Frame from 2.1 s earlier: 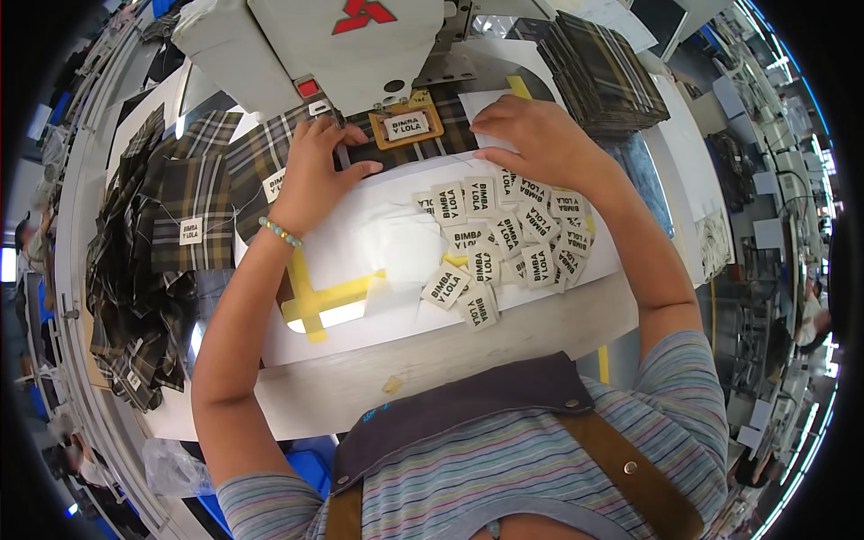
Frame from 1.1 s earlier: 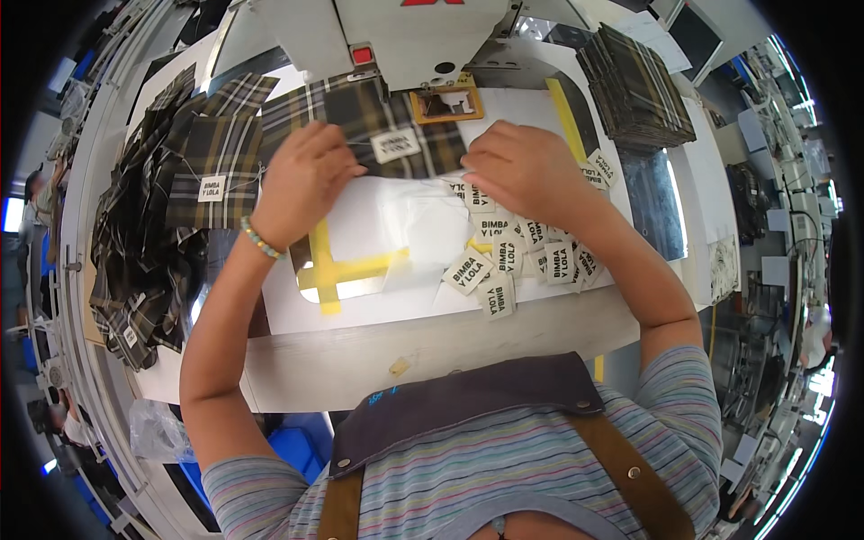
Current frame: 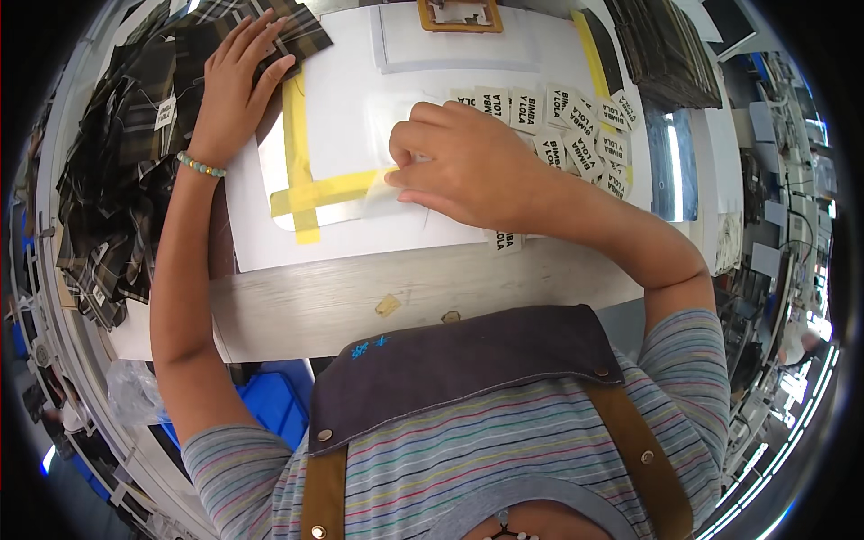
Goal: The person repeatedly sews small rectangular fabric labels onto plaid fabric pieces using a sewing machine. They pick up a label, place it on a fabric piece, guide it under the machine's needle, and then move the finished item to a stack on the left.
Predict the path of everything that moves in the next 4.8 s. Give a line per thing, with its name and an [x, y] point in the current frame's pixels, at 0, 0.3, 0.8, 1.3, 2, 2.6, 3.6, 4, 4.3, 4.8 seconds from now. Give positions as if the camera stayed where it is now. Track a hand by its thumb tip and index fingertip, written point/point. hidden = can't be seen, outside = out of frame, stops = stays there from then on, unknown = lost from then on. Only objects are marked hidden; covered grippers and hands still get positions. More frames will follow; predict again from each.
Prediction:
thin white backing sheet: [389, 182] [394, 150] [493, 75] [492, 42] [470, 31] [466, 22] stops
plaid fabric piece: hidden hidden hidden hidden hidden hidden hidden [701, 39] [684, 26] [683, 17]
pile of white printed labels: [556, 148] [556, 148] [556, 148] [556, 148] [556, 148] [556, 148] [524, 155] stops
left hand: [281, 58]/[286, 20] [371, 69]/[389, 63] [470, 74]/[479, 52] [449, 88]/[459, 50] [441, 92]/[448, 44] [468, 98]/[457, 34] [508, 210]/[543, 112] [498, 188]/[532, 118] [501, 181]/[533, 121] [516, 172]/[554, 118]
right hand: [408, 201]/[403, 185] [425, 152]/[426, 142] [524, 71]/[518, 66] [500, 18]/[499, 23] [493, 80]/[483, 38] [480, 81]/[477, 39] [531, 208]/[545, 109] [636, 93]/[642, 57] [684, 63]/[679, 53] [710, 44]/[708, 38]

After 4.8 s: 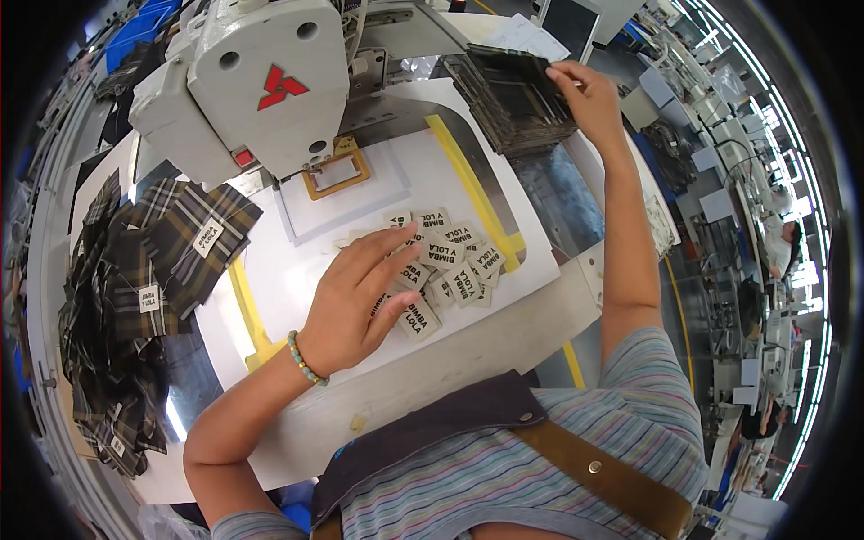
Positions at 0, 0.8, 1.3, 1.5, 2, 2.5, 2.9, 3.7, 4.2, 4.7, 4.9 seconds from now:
plaid fabric piece: [513, 70] [427, 154] [408, 151] [388, 156] [341, 183] stops
left hand: [408, 296]/[417, 246] [385, 204]/[392, 191] [369, 215]/[375, 203] [358, 223]/[366, 207] [291, 253]/[297, 226] [294, 264]/[302, 228] [298, 263]/[302, 231] [291, 268]/[301, 242] [294, 266]/[300, 240] [294, 263]/[302, 237] [311, 255]/[317, 228]
right hand: [545, 78]/[543, 72] [452, 200]/[453, 191] [457, 189]/[457, 185] [449, 185]/[447, 183] [400, 183]/[402, 171] [419, 207]/[397, 178] [422, 205]/[401, 181] [418, 216]/[397, 190] [421, 211]/[397, 191] [392, 222]/[397, 213] [401, 206]/[394, 200]

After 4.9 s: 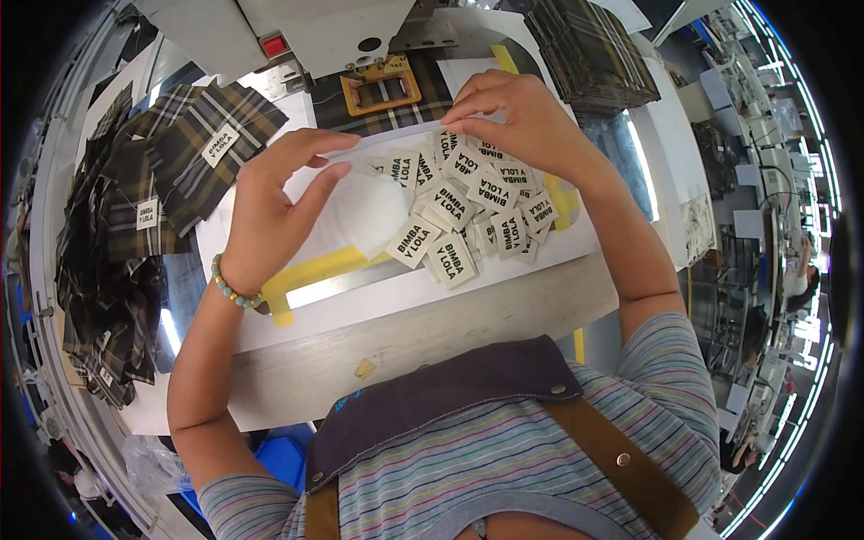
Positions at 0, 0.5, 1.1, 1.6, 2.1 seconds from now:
white BIMBA Y LOLA label: [447, 143] [395, 122] [404, 90] [383, 91] [385, 89]
left hand: [341, 171]/[352, 140] [391, 125]/[389, 126] [360, 139]/[362, 118] [363, 143]/[366, 105] [357, 134]/[361, 101]
right hand: [455, 131]/[447, 124] [429, 93]/[420, 79] [416, 77]/[414, 77] [392, 77]/[394, 75] [392, 77]/[391, 74]

